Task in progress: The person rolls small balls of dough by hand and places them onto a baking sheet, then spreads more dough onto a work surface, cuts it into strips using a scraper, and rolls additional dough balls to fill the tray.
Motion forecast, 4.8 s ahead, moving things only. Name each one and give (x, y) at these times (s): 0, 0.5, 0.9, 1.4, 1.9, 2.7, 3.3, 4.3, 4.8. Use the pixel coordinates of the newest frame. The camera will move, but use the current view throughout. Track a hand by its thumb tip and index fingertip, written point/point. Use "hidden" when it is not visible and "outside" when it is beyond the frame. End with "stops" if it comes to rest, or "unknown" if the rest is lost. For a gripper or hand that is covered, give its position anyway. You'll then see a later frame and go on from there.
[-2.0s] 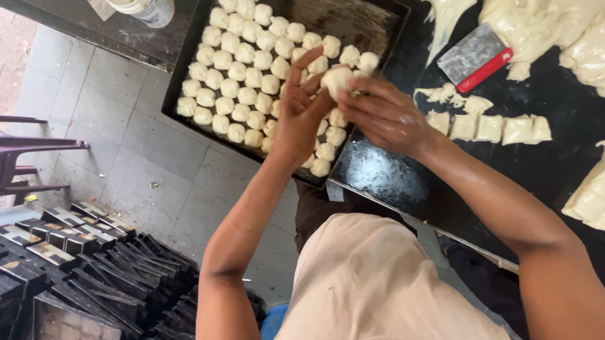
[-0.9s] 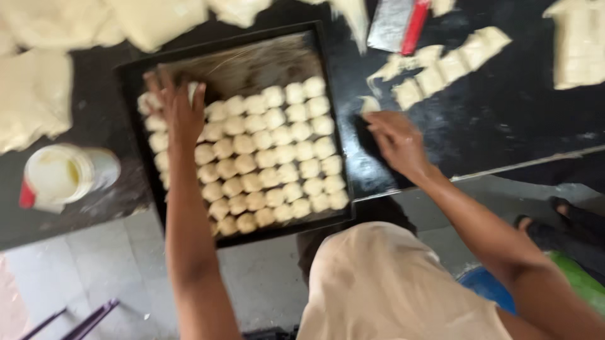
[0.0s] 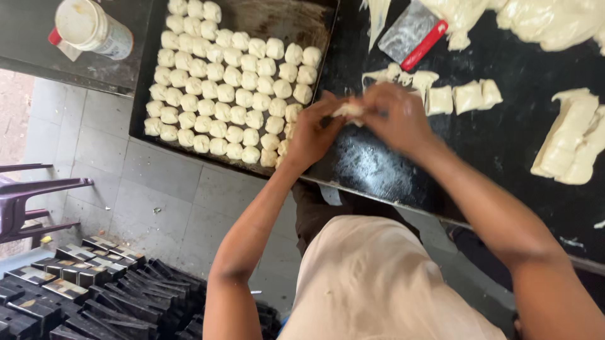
small dough piece: (349, 110) (343, 109) (335, 99) (292, 87) (235, 25) (247, 27) stops
small dough piece: (420, 97) (420, 97) (420, 97) (420, 97) (420, 97) (376, 106) (360, 99) (256, 65) (276, 35)
left hand: (344, 118)/(350, 97) (342, 119)/(338, 108) (335, 115)/(334, 97) (279, 106)/(285, 70) (206, 8)/outside (375, 106)/(386, 84) (361, 114)/(371, 94) (258, 73)/(265, 52) (252, 33)/(254, 10)
right hand: (354, 114)/(358, 102) (348, 119)/(348, 102) (351, 131)/(361, 83) (288, 80)/(288, 33) (225, 7)/outside (388, 98)/(384, 91) (378, 116)/(371, 105) (253, 92)/(242, 51) (334, 97)/(333, 84)

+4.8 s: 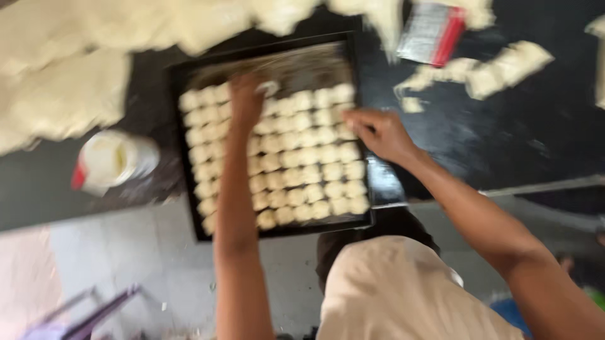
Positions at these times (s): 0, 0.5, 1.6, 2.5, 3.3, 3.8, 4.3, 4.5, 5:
small dough piece: (484, 82) (423, 96) (358, 114) (345, 118) (293, 84) stops
small dough piece: (510, 67) (510, 67) (510, 67) (510, 67) (510, 67) (525, 77) (474, 115) (477, 121) (420, 111)
left hand: (245, 97)/(239, 77) (425, 107)/(428, 79) (389, 135)/(377, 117) (353, 127)/(346, 109) (286, 101)/(269, 82) (376, 101)/(375, 80) (463, 118)/(469, 100) (479, 147)/(487, 123) (424, 123)/(419, 111)
right hand: (351, 125)/(345, 115) (450, 96)/(443, 90) (454, 151)/(460, 139) (420, 140)/(419, 122) (304, 77)/(292, 64) (523, 91)/(523, 78) (498, 121)/(499, 115) (495, 128)/(484, 102) (503, 138)/(500, 109)

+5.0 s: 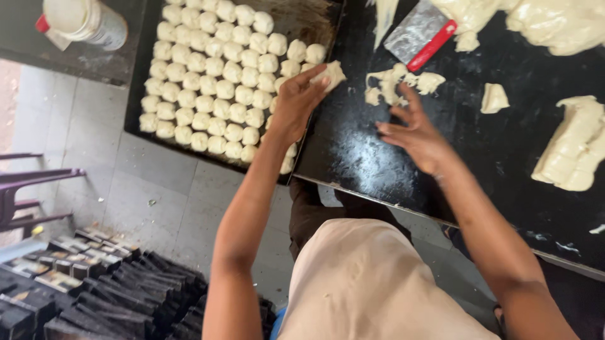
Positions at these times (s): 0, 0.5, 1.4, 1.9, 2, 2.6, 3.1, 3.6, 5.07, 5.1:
small dough piece: (328, 76) (274, 64) (242, 38) (251, 16) (266, 24) (267, 14) stops
small dough piece: (494, 98) (494, 98) (494, 98) (494, 98) (494, 98) (392, 78) (393, 86) (373, 89) (197, 13) (191, 14)
left hand: (324, 89)/(325, 74) (265, 70)/(275, 55) (232, 50)/(240, 11) outside outside (387, 84)/(402, 55) (400, 83)/(403, 79) (376, 93)/(379, 79) (245, 57)/(261, 27) (244, 60)/(261, 26)
right hand: (381, 130)/(392, 102) (284, 93)/(272, 75) (230, 43)/(238, 16) (265, 12)/outside (296, 34)/(296, 15) (409, 81)/(408, 61) (396, 139)/(398, 137) (385, 129)/(385, 100) (245, 33)/outside (236, 32)/outside

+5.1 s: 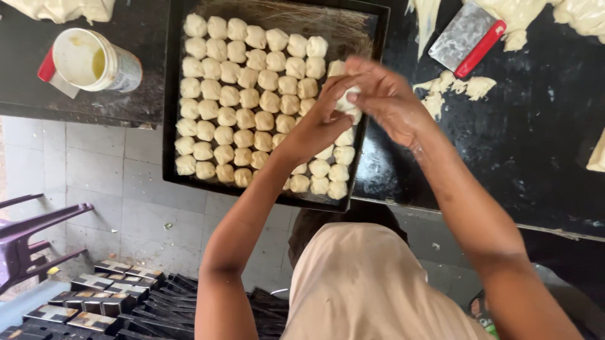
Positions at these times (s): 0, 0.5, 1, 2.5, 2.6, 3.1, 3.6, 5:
red-handled dough scraper: (467, 40) (467, 40) (467, 40) (538, 72) (553, 120) (576, 124) (590, 71) (572, 40)
small dough piece: (350, 99) (344, 64) (387, 61) stops
long dough strip: (598, 151) (592, 150) (586, 150) (537, 131) (543, 120) hidden hidden hidden
small dough piece: hidden hidden hidden hidden hidden (475, 138) (493, 134) (460, 113)
left hand: (349, 115)/(365, 80) (331, 32)/(324, 10) (473, 163)/(473, 150) (474, 148)/(479, 135) (473, 142)/(475, 129) (472, 145)/(473, 126) (488, 140)/(491, 124) (442, 120)/(439, 101)
right hand: (349, 93)/(360, 45) (388, 58)/(384, 38) (590, 121)/outside (549, 91)/(560, 80) (548, 123)/(567, 110) (578, 114)/(599, 105) outside (470, 141)/(468, 132)

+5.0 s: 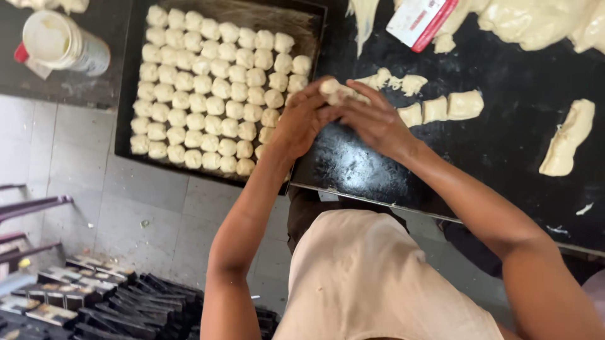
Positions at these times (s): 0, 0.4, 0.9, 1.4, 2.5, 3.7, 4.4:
small dough piece: (340, 92) (308, 103) (315, 60) (347, 61) stops
small dough piece: hidden hidden hidden (373, 106) (313, 128) (122, 71) (258, 43)
left hand: (326, 97)/(327, 81) (317, 109)/(320, 76) (319, 69)/(318, 52) (357, 122)/(368, 96) (308, 117)/(295, 93) (199, 89)/(193, 63) (252, 36)/outside
right hand: (347, 117)/(336, 106) (316, 100)/(312, 67) (357, 75)/(352, 58) (376, 111)/(370, 100) (326, 129)/(325, 128) (227, 75)/(216, 41) (396, 112)/(396, 95)

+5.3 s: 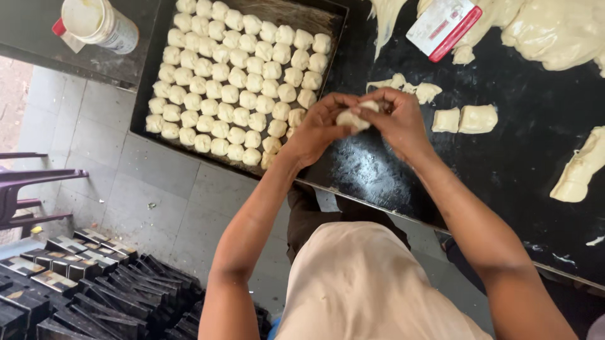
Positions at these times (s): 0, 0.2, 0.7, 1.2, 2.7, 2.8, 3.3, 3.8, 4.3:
small dough piece: (355, 116) (340, 106) (308, 89) (307, 75) outside stops
small dough piece: (446, 120) (446, 120) (446, 120) (446, 120) (381, 103) (360, 92) (318, 100) (311, 110) (315, 95)
left hand: (351, 131)/(352, 109) (341, 109)/(339, 102) (317, 102)/(318, 84) (308, 83)/(311, 67) (346, 103)/(358, 64) (347, 95)/(358, 65) (304, 111)/(300, 91) (285, 109)/(282, 85) (302, 88)/(308, 72)
right hand: (355, 117)/(359, 108) (355, 156)/(359, 148) (318, 124)/(318, 104) (337, 122)/(348, 102) (382, 98)/(384, 78) (359, 94)/(357, 84) (309, 107)/(308, 92) (297, 117)/(297, 96) (325, 130)/(327, 121)

